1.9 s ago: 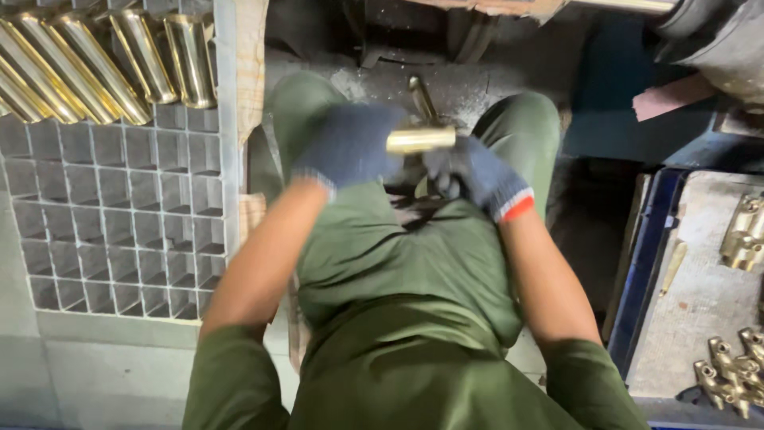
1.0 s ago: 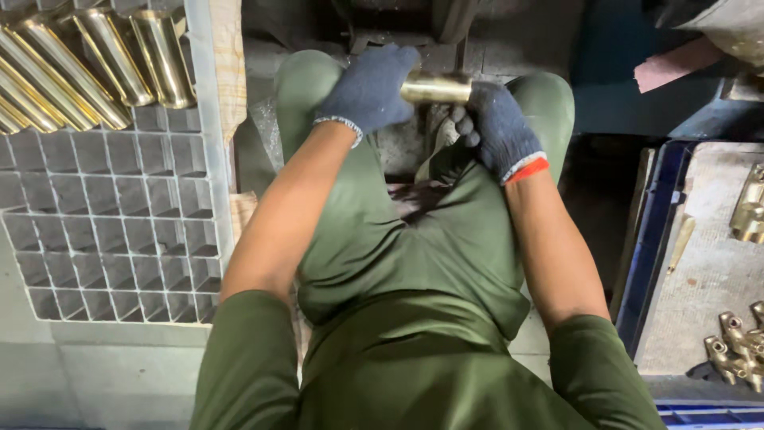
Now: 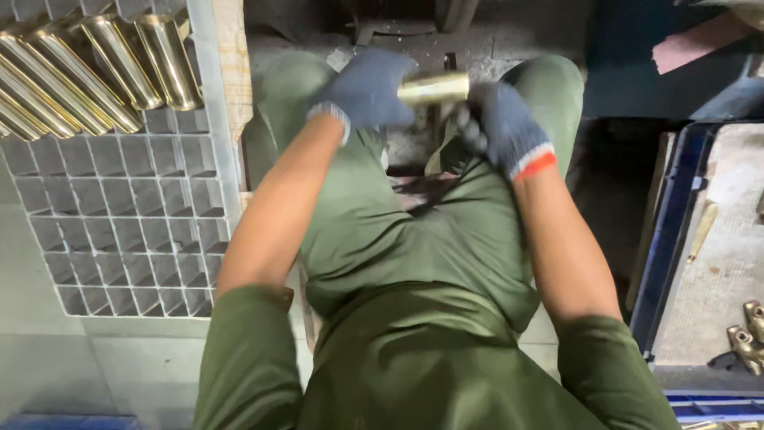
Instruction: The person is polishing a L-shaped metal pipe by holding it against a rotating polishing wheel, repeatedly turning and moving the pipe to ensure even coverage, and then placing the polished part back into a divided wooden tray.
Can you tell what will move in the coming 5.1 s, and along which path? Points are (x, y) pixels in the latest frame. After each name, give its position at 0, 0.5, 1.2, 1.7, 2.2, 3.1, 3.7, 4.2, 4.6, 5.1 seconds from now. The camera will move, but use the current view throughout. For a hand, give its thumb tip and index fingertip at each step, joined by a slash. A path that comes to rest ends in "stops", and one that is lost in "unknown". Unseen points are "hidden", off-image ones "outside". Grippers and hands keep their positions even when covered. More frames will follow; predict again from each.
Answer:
L-shaped brass pipe: (436, 88) (451, 218) (425, 212) (450, 74) (453, 80) (450, 94) (455, 191) (465, 201) (484, 219) (451, 169)
left hand: (411, 120)/(413, 83) (402, 212)/(416, 179) (408, 228)/(403, 205) (420, 74)/(427, 56) (423, 101)/(428, 77) (402, 113)/(439, 96) (433, 224)/(422, 174) (385, 146)/(388, 119) (446, 162)/(459, 146) (452, 121)/(471, 110)
right hand: (462, 93)/(447, 111) (466, 217)/(450, 216) (453, 207)/(445, 190) (477, 66)/(466, 79) (482, 74)/(467, 81) (479, 94)/(470, 97) (441, 204)/(430, 189) (455, 222)/(442, 189) (461, 240)/(472, 206) (456, 184)/(457, 151)

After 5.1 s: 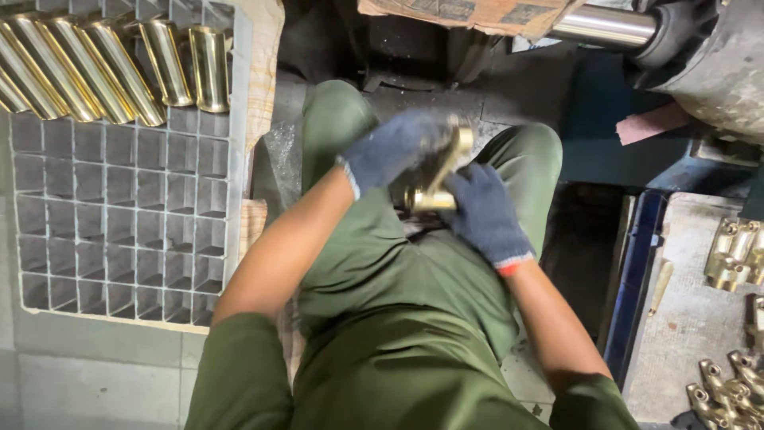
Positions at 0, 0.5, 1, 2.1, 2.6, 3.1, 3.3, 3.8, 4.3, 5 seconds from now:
L-shaped brass pipe: (434, 197) (431, 171) (443, 183) (443, 223) (468, 158) (468, 147) (458, 154) (466, 154) (454, 219) (471, 148)
left hand: (434, 152)/(452, 142) (431, 99)/(443, 105) (428, 114)/(438, 130) (416, 141)/(429, 146) (452, 122)/(457, 128) (446, 117)/(454, 113) (430, 118)/(445, 119) (436, 117)/(444, 113) (430, 137)/(445, 141) (449, 124)/(454, 122)
right hand: (441, 211)/(441, 180) (445, 190)/(435, 154) (456, 203)/(448, 178) (464, 239)/(460, 199) (477, 169)/(482, 142) (483, 153)/(485, 131) (475, 157)/(480, 137) (482, 151)/(482, 125) (475, 230)/(476, 191) (482, 147)/(490, 126)

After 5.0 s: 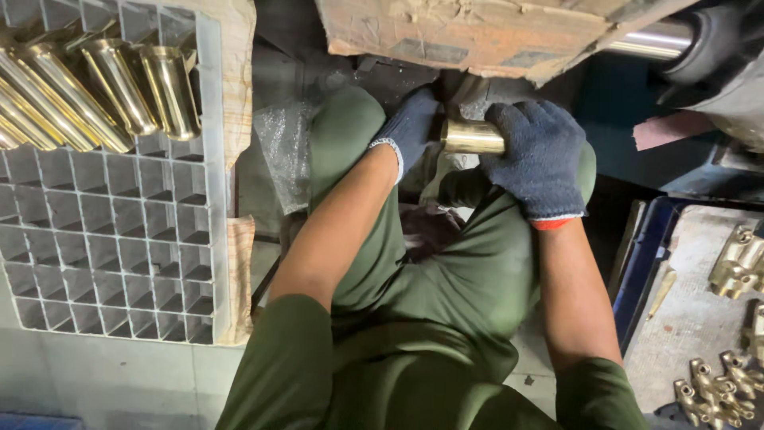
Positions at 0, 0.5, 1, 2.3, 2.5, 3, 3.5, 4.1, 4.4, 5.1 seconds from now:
L-shaped brass pipe: (473, 137) (462, 102) (416, 289) (430, 99) (433, 98) (420, 119) (443, 114) (423, 181) (392, 279) (394, 285)
left hand: (449, 108)/(455, 106) (439, 99)/(448, 96) (390, 182)/(407, 173) (398, 87)/(412, 111) (403, 97)/(425, 105) (384, 116)/(395, 128) (411, 122)/(416, 122) (384, 202)/(392, 198) (358, 281)/(369, 267) (359, 286)/(370, 272)
right hand: (484, 140)/(491, 116) (476, 125)/(478, 94) (446, 295)/(431, 253) (440, 124)/(446, 89) (448, 120)/(452, 87) (429, 140)/(429, 107) (448, 138)/(468, 104) (434, 199)/(435, 166) (426, 283)/(395, 246) (423, 291)/(399, 248)

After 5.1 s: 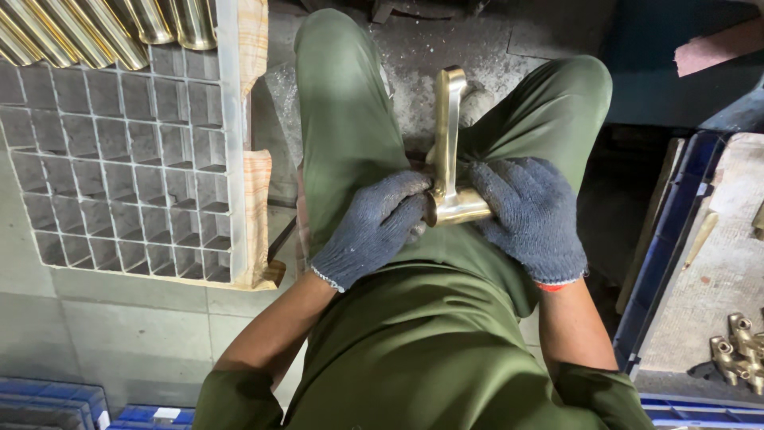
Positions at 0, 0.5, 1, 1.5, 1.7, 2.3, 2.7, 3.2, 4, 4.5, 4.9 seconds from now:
L-shaped brass pipe: (457, 205) (486, 71) (495, 47) (466, 153) (461, 193) (474, 215) (491, 211) (492, 220) (501, 77) (498, 71) (498, 100)
left hand: (424, 201)/(433, 191) (460, 68)/(457, 78) (474, 42)/(468, 53) (433, 140)/(441, 144) (435, 181)/(436, 167) (429, 218)/(443, 200) (475, 235)/(472, 214) (447, 153)/(462, 98) outside/(491, 6) (481, 8)/(492, 25) (476, 17)/(489, 34)
right hand: (480, 218)/(475, 165) (486, 80)/(507, 49) (489, 56)/(502, 22) (488, 167)/(499, 121) (480, 209)/(492, 162) (482, 234)/(495, 190) (472, 230)/(491, 196) (472, 228)/(486, 198) (472, 96)/(486, 67) (472, 86)/(478, 69) (475, 109)/(484, 82)

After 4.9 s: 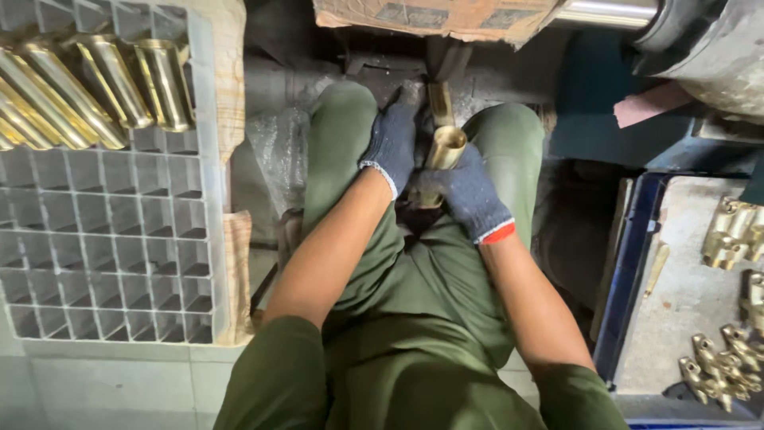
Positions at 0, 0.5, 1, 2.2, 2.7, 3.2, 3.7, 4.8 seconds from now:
L-shaped brass pipe: (445, 150) (435, 121) (437, 139) (460, 256) (448, 140) (445, 132) (444, 123) (425, 87)
left hand: (409, 78)/(428, 87) (398, 69)/(415, 80) (405, 75)/(423, 74) (320, 230)/(352, 195) (412, 87)/(432, 89) (417, 80)/(432, 86) (412, 74)/(426, 86) (322, 137)/(329, 100)
right hand: (421, 168)/(425, 141) (417, 147)/(414, 126) (419, 171)/(417, 147) (435, 272)/(448, 239) (421, 162)/(432, 143) (419, 150)/(428, 129) (418, 139)/(431, 117) (415, 117)/(418, 94)

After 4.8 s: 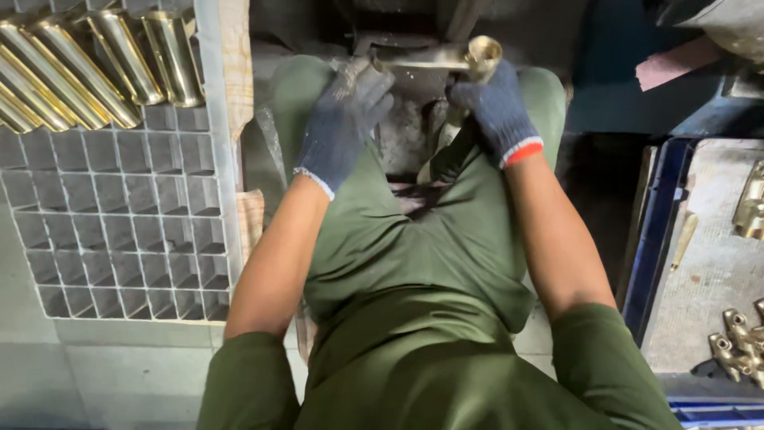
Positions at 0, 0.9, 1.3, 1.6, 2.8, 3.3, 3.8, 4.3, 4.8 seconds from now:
L-shaped brass pipe: (469, 61) (487, 77) (454, 183) (449, 226) (426, 100) (443, 242) (438, 234) (438, 233) (471, 243)
left hand: (370, 102)/(378, 69) (381, 92)/(392, 71) (339, 227)/(345, 183) (359, 195)/(362, 142) (407, 88)/(402, 78) (363, 186)/(371, 147) (359, 248)/(373, 227) (402, 247)/(408, 229) (414, 234)/(426, 216)
right hand: (454, 94)/(459, 72) (464, 106)/(469, 85) (431, 216)/(435, 172) (440, 255)/(427, 203) (443, 88)/(434, 89) (444, 272)/(422, 227) (415, 258)/(431, 232) (422, 258)/(442, 232) (479, 258)/(503, 205)

